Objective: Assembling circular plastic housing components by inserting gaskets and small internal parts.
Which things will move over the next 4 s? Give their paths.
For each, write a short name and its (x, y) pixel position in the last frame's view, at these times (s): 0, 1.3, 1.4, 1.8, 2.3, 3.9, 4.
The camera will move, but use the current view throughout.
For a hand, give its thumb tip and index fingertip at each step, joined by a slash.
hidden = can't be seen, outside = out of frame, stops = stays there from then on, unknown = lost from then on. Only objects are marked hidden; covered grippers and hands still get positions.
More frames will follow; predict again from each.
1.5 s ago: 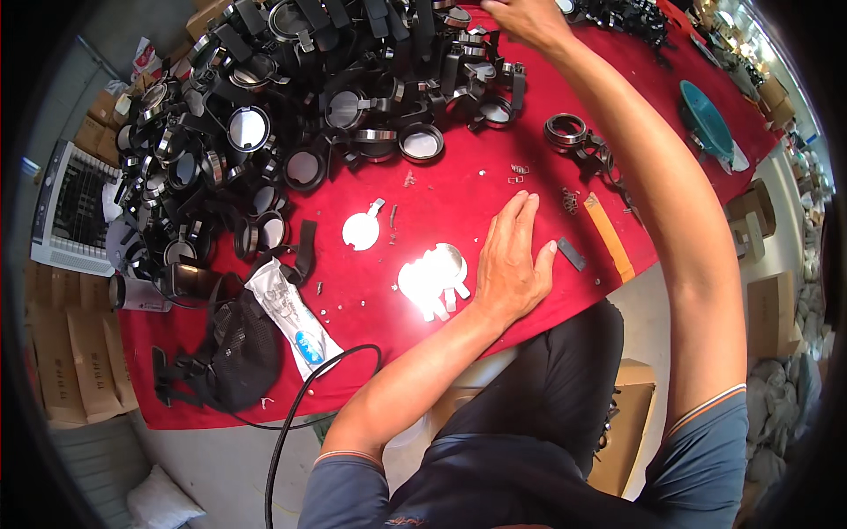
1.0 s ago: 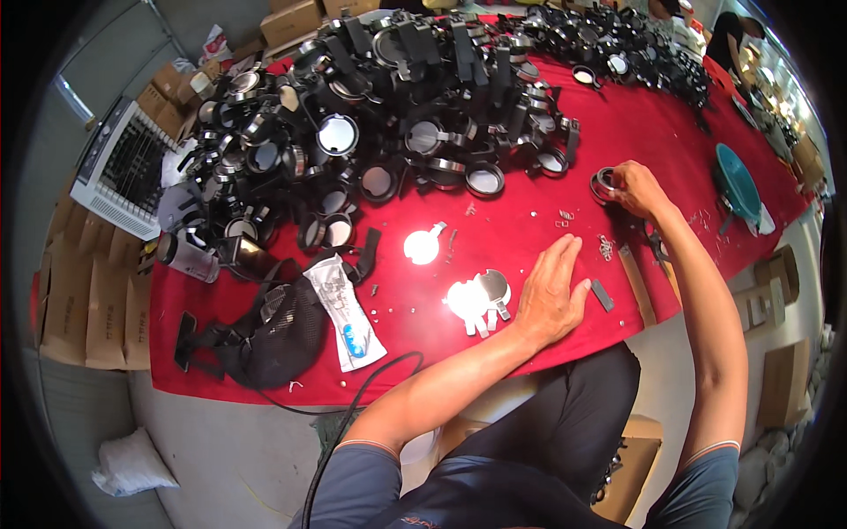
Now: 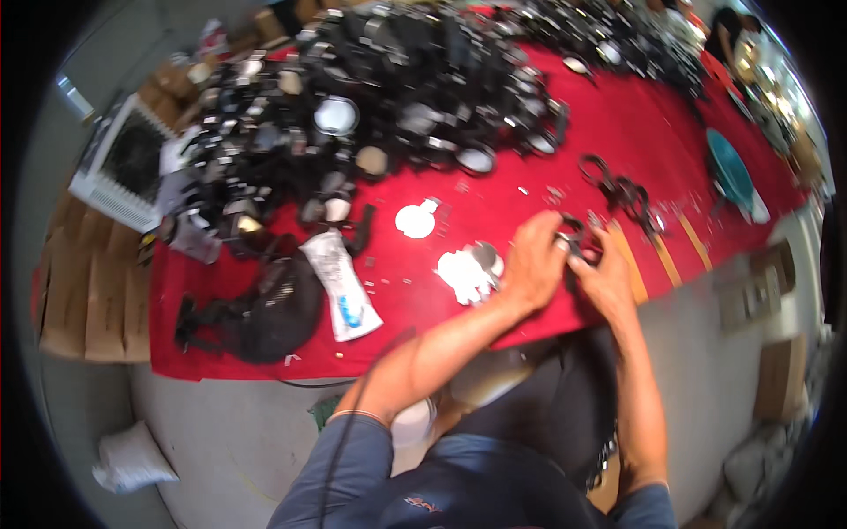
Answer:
round metal lid with tab: (483, 258) (483, 258) (483, 258) (439, 280) hidden (602, 288) (602, 289)
left hand: (557, 244)/(551, 218) (582, 278)/(568, 232) (583, 277)/(569, 232) (582, 276)/(567, 232) (570, 276)/(564, 231) (577, 273)/(564, 231) (577, 273)/(564, 231)
right hand: (568, 257)/(586, 229) (462, 301)/(475, 295) (466, 297)/(475, 294) (465, 282)/(467, 269) (570, 278)/(566, 272) (628, 305)/(625, 299) (627, 305)/(624, 299)

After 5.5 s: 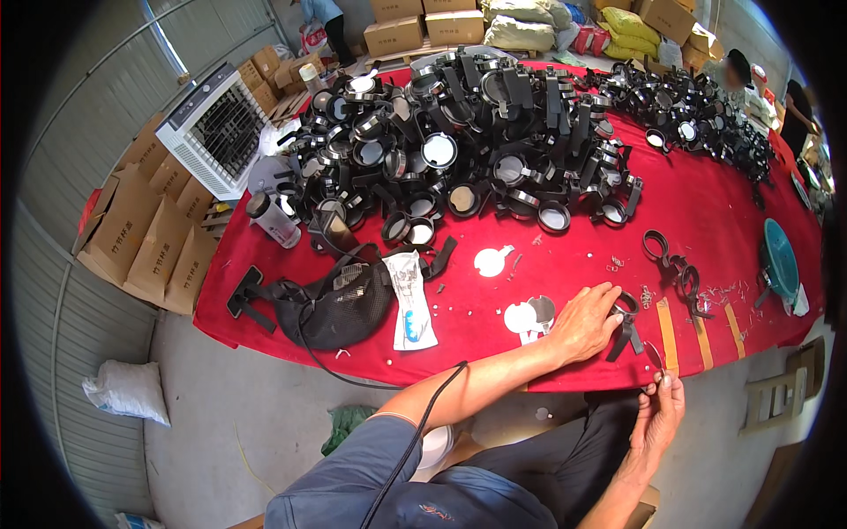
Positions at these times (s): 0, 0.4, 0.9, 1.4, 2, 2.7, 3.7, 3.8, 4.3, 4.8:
round metal lid with tab: (654, 354) (654, 355) (650, 357) (644, 357) (656, 339) (620, 303) stops
right hand: (667, 375)/(666, 373) (665, 375)/(665, 372) (662, 379)/(662, 373) (658, 378)/(660, 370) (663, 357)/(665, 352) (630, 319)/(635, 314) (633, 331)/(635, 324) (631, 330)/(633, 325) (630, 330)/(631, 323) (637, 311)/(633, 318)

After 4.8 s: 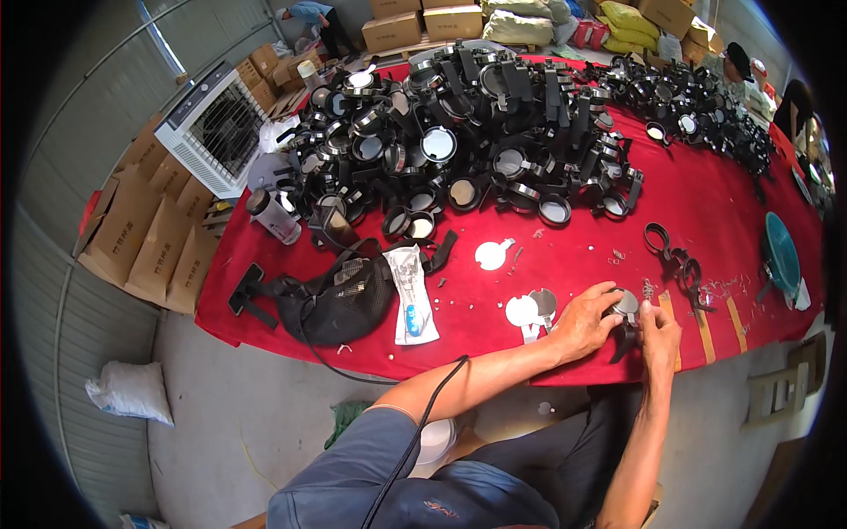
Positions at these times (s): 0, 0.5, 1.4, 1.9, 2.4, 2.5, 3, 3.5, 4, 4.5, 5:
black ring housing with steel band and handle: (625, 305) (634, 302) (620, 321) (620, 325) (619, 311) (619, 311) (620, 313) (620, 325) (620, 316) stops
small metal spring: hidden hidden hidden hidden hidden hidden hidden (623, 259) (644, 288) (630, 330) (622, 324)
left hand: (615, 319)/(619, 292) (620, 296)/(626, 285) (621, 342)/(626, 296) (617, 348)/(627, 304) (610, 342)/(616, 306) (608, 343)/(615, 307) (611, 346)/(616, 307) (619, 347)/(624, 309) (615, 345)/(621, 310) (615, 343)/(618, 306) (615, 328)/(618, 305)
right hand: (642, 305)/(637, 312) (640, 310)/(643, 300) (626, 306)/(627, 300) (630, 308)/(628, 304) (678, 327)/(676, 323) (667, 323)/(669, 316) (636, 273)/(638, 265) (620, 270)/(628, 267) (644, 286)/(646, 281) (636, 334)/(638, 328) (627, 333)/(629, 326)

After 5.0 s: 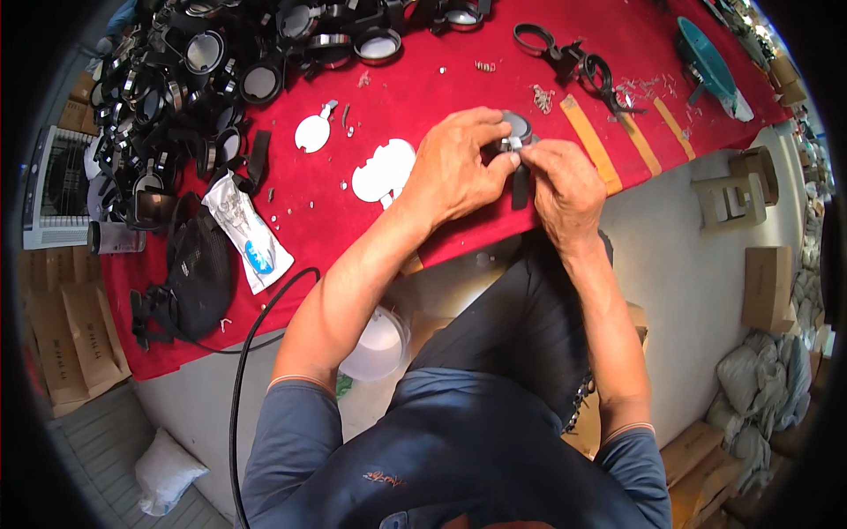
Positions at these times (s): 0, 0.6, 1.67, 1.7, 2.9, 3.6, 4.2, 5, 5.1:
small metal hinge pin: hidden hidden (573, 99) (570, 97) hidden (511, 145) (506, 142) hidden hidden
left hand: (510, 158)/(504, 127) (509, 150)/(505, 120) (501, 150)/(501, 124) (500, 150)/(500, 124) (508, 154)/(509, 146) (494, 153)/(496, 126) stops
right hand: (531, 160)/(529, 149) (528, 160)/(529, 146) (582, 102)/(582, 98) (579, 99)/(580, 95) (556, 164)/(552, 158) (521, 135)/(514, 145) (515, 139)/(507, 141) (546, 147)/(553, 139) (537, 150)/(548, 144)

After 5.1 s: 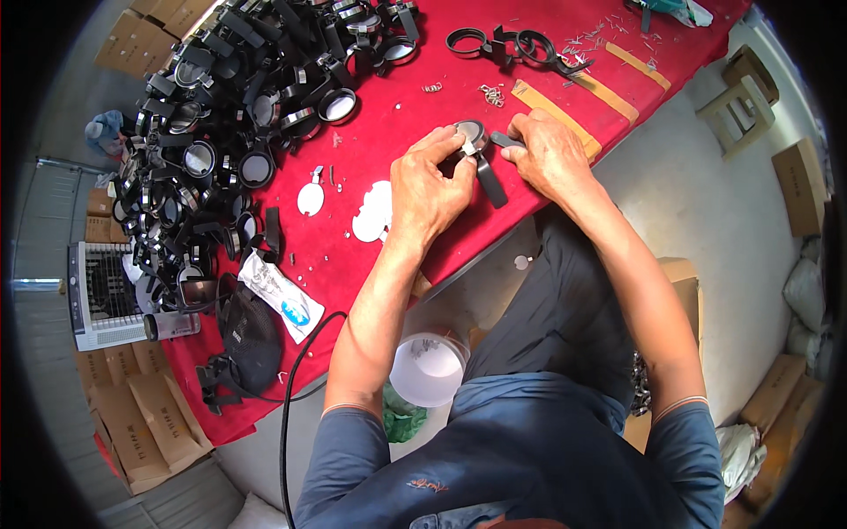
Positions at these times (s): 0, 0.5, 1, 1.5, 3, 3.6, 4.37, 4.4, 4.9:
black ring housing with steel band and handle: (470, 138) (469, 139) (472, 143) (470, 143) (140, 144) (162, 184) stops
round metal lid with tab: (468, 131) (469, 132) (473, 136) (471, 136) (137, 141) (161, 183) stops
flat gray bar tool: (507, 142) (502, 137) (495, 153) hidden hidden (541, 118) stops
black ring housing with handle: (466, 41) (466, 41) (466, 41) (466, 41) (466, 41) (466, 41) (466, 41) (466, 41) (449, 54)
black ring housing with steel band and handle: (523, 46) (523, 46) (523, 46) (523, 46) (523, 46) (523, 46) (505, 53) (505, 53) (494, 58)
left hand: (470, 161)/(459, 137) (500, 182)/(454, 127) (488, 166)/(465, 139) (478, 164)/(468, 143) (491, 142)/(452, 109) (484, 154)/(477, 133) (462, 149)/(450, 130) (463, 148)/(451, 128) (459, 140)/(442, 123)
right hand: (509, 146)/(518, 136) (510, 137)/(516, 137) (488, 163)/(505, 155) (475, 159)/(494, 153) (140, 159)/(152, 135) (390, 124)/(382, 120) (506, 57)/(506, 41) (504, 55)/(503, 42) (547, 31)/(538, 27)

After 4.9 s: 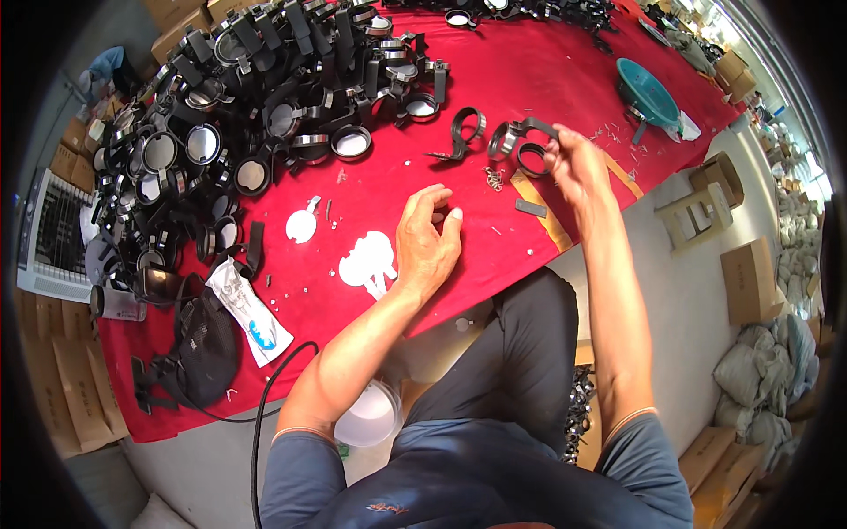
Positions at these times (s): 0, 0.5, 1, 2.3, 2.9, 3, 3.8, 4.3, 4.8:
black ring housing with handle: (467, 126) (482, 135) stops
black ring housing with steel band and handle: (504, 140) (458, 220) (471, 217) (471, 215) (474, 214) (476, 214) (461, 216) stops
round metal lid with tab: (375, 247) (375, 247) (375, 247) (347, 269) (346, 278) (344, 281) (499, 245) (500, 260) (505, 206)
left hand: (457, 211)/(446, 191) (475, 236)/(458, 205) (491, 251)/(473, 206) (491, 250)/(473, 206) (494, 250)/(473, 206) (494, 250)/(474, 206) (454, 227)/(442, 188) (458, 230)/(445, 191) (465, 224)/(442, 186)
right hand: (560, 131)/(552, 124) (480, 272)/(486, 262) (466, 194)/(462, 180) (379, 273)/(374, 261) (364, 274)/(363, 257) (361, 275)/(358, 257) (518, 246)/(513, 228) (521, 270)/(522, 255) (524, 221)/(529, 209)

